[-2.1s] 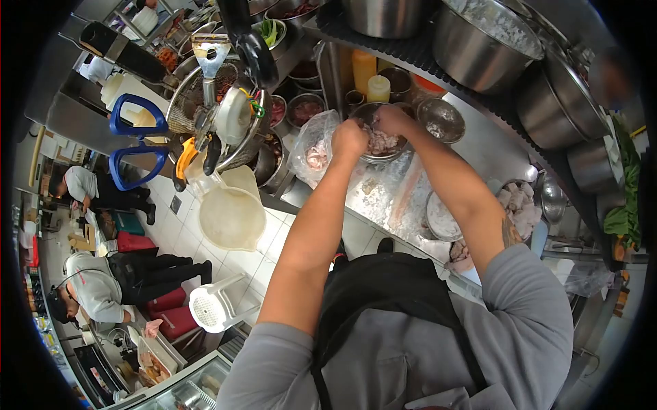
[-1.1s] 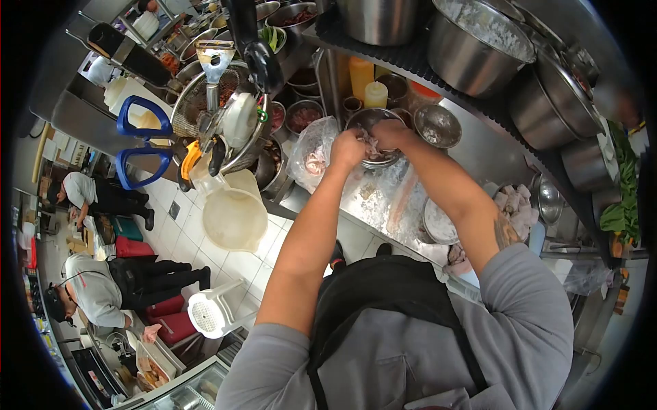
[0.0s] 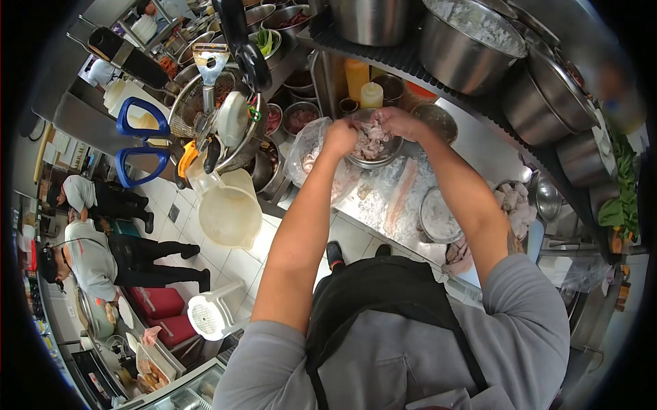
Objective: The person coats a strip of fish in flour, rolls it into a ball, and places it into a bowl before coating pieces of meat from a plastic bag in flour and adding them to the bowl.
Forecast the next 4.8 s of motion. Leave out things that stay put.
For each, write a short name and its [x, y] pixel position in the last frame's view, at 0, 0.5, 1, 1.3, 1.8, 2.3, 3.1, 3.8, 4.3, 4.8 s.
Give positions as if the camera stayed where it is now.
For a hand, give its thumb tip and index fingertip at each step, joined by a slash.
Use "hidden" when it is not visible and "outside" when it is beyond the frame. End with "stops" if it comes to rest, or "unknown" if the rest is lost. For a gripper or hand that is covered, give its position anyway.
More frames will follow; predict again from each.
handful of raw meat pieces: [372, 128] [371, 123] [367, 130] [363, 135] [369, 130] [376, 120] [369, 144] [360, 142] [368, 129] [379, 108]
left hand: [357, 130]/[353, 121] [360, 124]/[357, 118] [355, 120]/[352, 118] [354, 114]/[351, 114] [354, 117]/[351, 115] [371, 125]/[369, 119] [357, 128]/[357, 122] [322, 175]/[326, 170] [258, 243]/[263, 239] [242, 253]/[245, 250]
right hand: [381, 131]/[371, 125] [378, 120]/[374, 117] [383, 134]/[373, 127] [380, 129]/[371, 123] [382, 128]/[376, 127] [382, 115]/[372, 109] [381, 143]/[380, 139] [376, 149]/[376, 147] [372, 127]/[374, 125] [375, 101]/[373, 104]

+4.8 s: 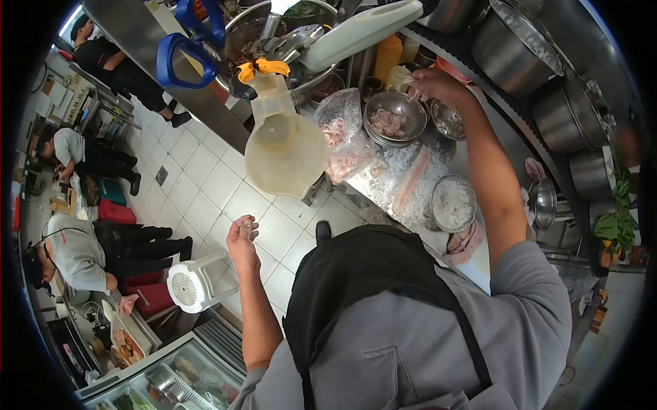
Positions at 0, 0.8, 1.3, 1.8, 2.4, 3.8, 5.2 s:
clear plastic bag of raw meat: [340, 137] [340, 137] [340, 137] [340, 137] [340, 137] [318, 158] [336, 168]
handful of raw meat pieces: [416, 90] [357, 123] [329, 140] hidden hidden hidden hidden
left hand: [246, 220]/[250, 218] [220, 222]/[223, 219] [201, 236]/[204, 233] [203, 219]/[205, 217] [207, 223]/[209, 221] [298, 178]/[300, 169] [337, 131]/[339, 115]
right hand: [414, 83]/[410, 85] [324, 132]/[323, 130] [333, 139]/[334, 134] [344, 124]/[345, 119] [338, 135]/[340, 129] [341, 120]/[344, 112] [342, 116]/[344, 107]

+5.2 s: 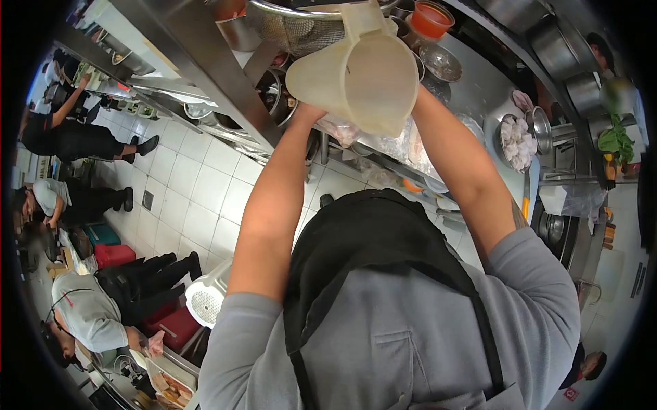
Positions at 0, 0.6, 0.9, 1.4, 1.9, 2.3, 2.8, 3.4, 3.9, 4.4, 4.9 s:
clear plastic bag of raw meat: [342, 130] [326, 107] [318, 96] [330, 92] [331, 91] [331, 93] [327, 84] [358, 139] [354, 136] stops
left hand: [337, 91]/[334, 75] [338, 98]/[335, 93] [330, 108]/[325, 108] [339, 114]/[331, 109] [335, 102]/[329, 95] [347, 91]/[343, 87] [344, 105]/[343, 95] [357, 94]/[360, 90] [357, 89]/[359, 84] [362, 90]/[363, 84] [362, 88]/[362, 81]
right hand: [342, 73]/[340, 66] [338, 94]/[336, 85] [340, 111]/[345, 113] [349, 126]/[348, 121] [353, 128]/[352, 120] [339, 111]/[341, 98] [352, 100]/[357, 96] [353, 134]/[351, 141] [352, 127]/[347, 129] stops

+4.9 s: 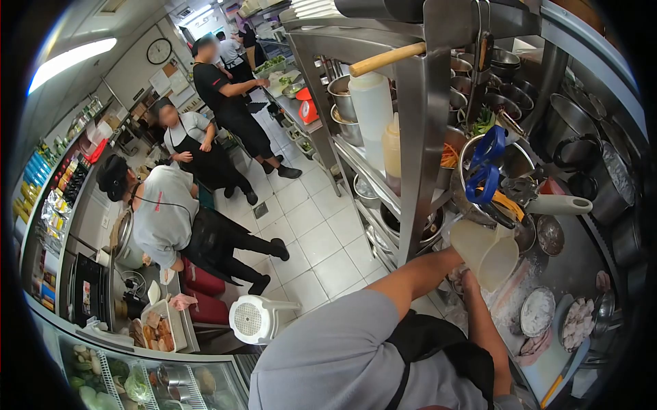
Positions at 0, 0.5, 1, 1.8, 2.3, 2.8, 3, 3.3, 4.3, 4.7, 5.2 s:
left hand: [486, 240]/[488, 235] [483, 240]/[485, 234] [484, 244]/[486, 237] [479, 237]/[481, 229] [481, 237]/[482, 228] [478, 243]/[480, 233] [476, 247]/[479, 236] [469, 243]/[471, 232] [480, 244]/[483, 230] [484, 247]/[487, 234] [481, 250]/[484, 238]
right hand: [463, 271]/[459, 270] [463, 270]/[460, 271] [465, 267]/[461, 266] [463, 269]/[460, 270] [466, 268]/[464, 265] [474, 259]/[480, 251] [479, 245]/[481, 237] [478, 241]/[477, 235] [473, 250]/[481, 246] [478, 260]/[487, 256] [459, 282]/[470, 272]

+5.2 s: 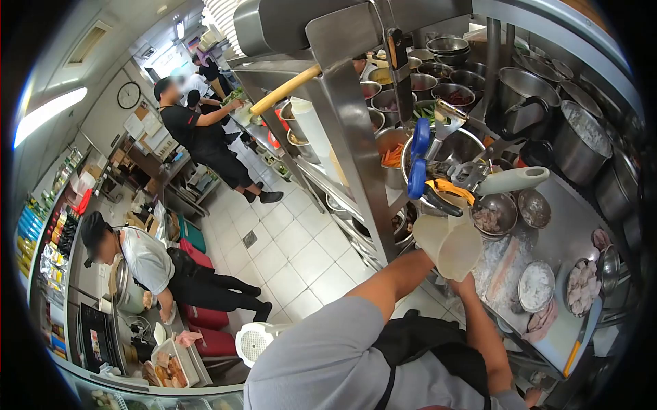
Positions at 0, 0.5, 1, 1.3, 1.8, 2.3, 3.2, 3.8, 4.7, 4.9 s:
left hand: [462, 239]/[463, 227] [465, 237]/[465, 227] [469, 236]/[469, 226] [465, 235]/[465, 226] [461, 241]/[461, 233] [463, 238]/[462, 231] [465, 241]/[464, 237] [462, 247]/[460, 244] [443, 226]/[441, 225] [439, 212]/[439, 214]
right hand: [448, 275]/[457, 262] [449, 267]/[460, 256] [451, 274]/[458, 263] [451, 275]/[458, 262] [452, 276]/[460, 261] [451, 276]/[459, 262] [452, 279]/[459, 263] [451, 278]/[459, 261] [454, 273]/[461, 268] [462, 246]/[463, 244]

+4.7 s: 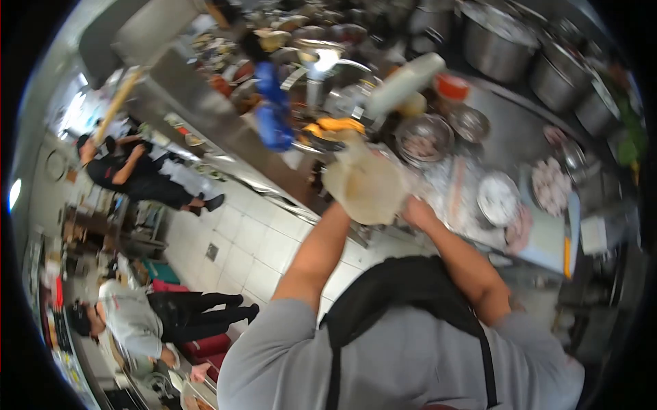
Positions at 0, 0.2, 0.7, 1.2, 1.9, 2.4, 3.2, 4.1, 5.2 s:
clear plastic bag of raw meat: [395, 169] [387, 161] [399, 187] [397, 180] [392, 179] [393, 181] [400, 170] hidden [403, 203]
left hand: [375, 169]/[374, 169] [367, 157]/[368, 158] [378, 153]/[380, 152] [391, 190]/[383, 183] [386, 174]/[386, 173] [379, 154]/[380, 148] [382, 181]/[385, 173] [385, 165]/[384, 157] [373, 133]/[381, 131]
right hand: [405, 211]/[411, 204] [399, 183]/[400, 180] [396, 186]/[397, 177] [398, 223]/[397, 221] [392, 182]/[393, 176] [392, 166]/[396, 161] [387, 186]/[390, 184] [393, 163]/[395, 168] [380, 174]/[378, 165]

